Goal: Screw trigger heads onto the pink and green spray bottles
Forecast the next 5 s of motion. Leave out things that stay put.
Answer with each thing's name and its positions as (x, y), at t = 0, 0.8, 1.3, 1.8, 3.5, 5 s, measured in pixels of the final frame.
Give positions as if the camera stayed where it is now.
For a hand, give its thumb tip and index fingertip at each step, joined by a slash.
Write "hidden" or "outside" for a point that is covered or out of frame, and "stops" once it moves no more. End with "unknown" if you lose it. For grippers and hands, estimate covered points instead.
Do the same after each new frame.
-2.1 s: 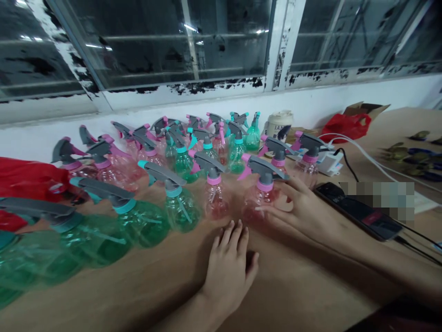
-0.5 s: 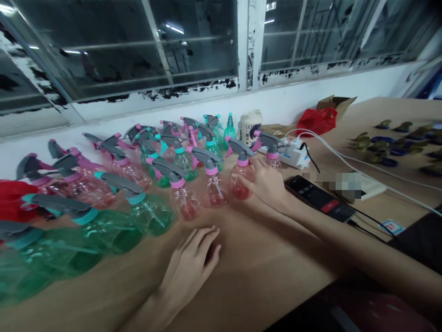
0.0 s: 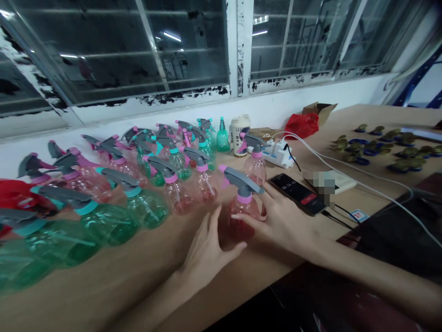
round dark pink spray bottle: (244, 212) (240, 222) (221, 206) (223, 207) (226, 208) hidden
left hand: (236, 241)/(221, 207) (243, 252)/(230, 213) (216, 255)/(215, 230) (217, 254)/(215, 228) (216, 253)/(217, 230) (215, 256)/(217, 232)
right hand: (238, 215)/(246, 193) (225, 197)/(230, 199) (212, 186)/(214, 188) (215, 187)/(216, 187) (218, 193)/(221, 196) unknown

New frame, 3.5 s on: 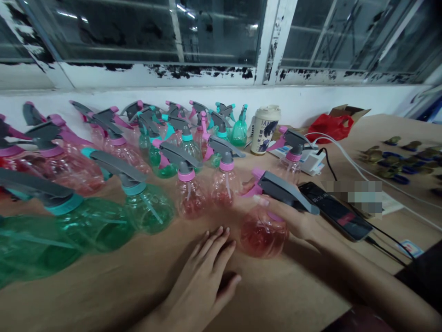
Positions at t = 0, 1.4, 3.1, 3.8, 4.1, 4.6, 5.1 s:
round dark pink spray bottle: (267, 224) hidden (269, 231) (269, 233) (269, 233) (270, 232) (274, 205)

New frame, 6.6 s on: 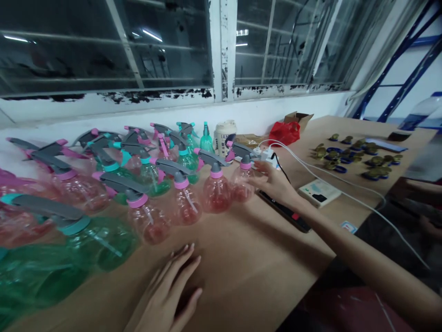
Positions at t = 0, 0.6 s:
pale pink spray bottle: (244, 177) (268, 202)
left hand: (196, 290)/(199, 259) (235, 248)/(233, 217)
right hand: (246, 179)/(252, 165) (256, 206)/(261, 188)

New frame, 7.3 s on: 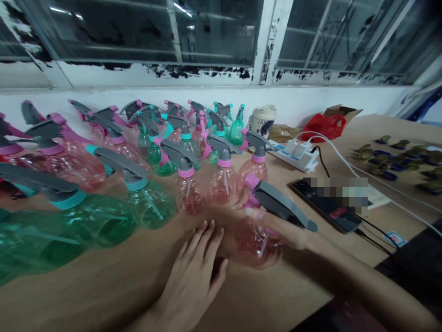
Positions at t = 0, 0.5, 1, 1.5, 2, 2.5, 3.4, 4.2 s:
pale pink spray bottle: hidden hidden hidden (288, 206) (286, 168) (280, 167) (282, 173) (282, 173)
left hand: (221, 257)/(223, 231) (222, 258)/(222, 231) (221, 257)/(222, 231) (226, 250)/(228, 226) (249, 250)/(259, 231) (252, 246)/(261, 230) outside/(139, 322) unknown

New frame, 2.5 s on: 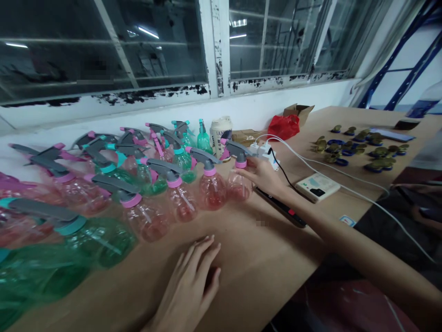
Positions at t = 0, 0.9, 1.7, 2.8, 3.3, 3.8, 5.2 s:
pale pink spray bottle: (240, 177) (233, 187) stops
green spray bottle: hidden hidden hidden hidden outside (161, 308) (187, 276)
left hand: (213, 268)/(220, 247) outside unknown
right hand: (235, 171)/(239, 167) outside outside outside outside outside/(130, 303) (134, 297)/(144, 233)

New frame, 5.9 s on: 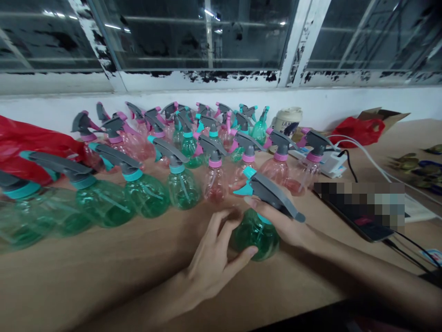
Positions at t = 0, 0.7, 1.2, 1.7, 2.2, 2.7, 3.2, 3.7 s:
green spray bottle: (257, 227) (257, 229) (261, 225) (264, 220) (267, 217) (267, 217) (266, 216) (264, 215)
left hand: (251, 247)/(246, 219) (234, 221)/(238, 219) (221, 230)/(225, 220) (223, 237)/(227, 219) (224, 237)/(228, 218) (226, 239)/(230, 223) (225, 239)/(230, 225) (223, 236)/(228, 224)
right hand: (247, 201)/(242, 195) (246, 206)/(243, 207) unknown

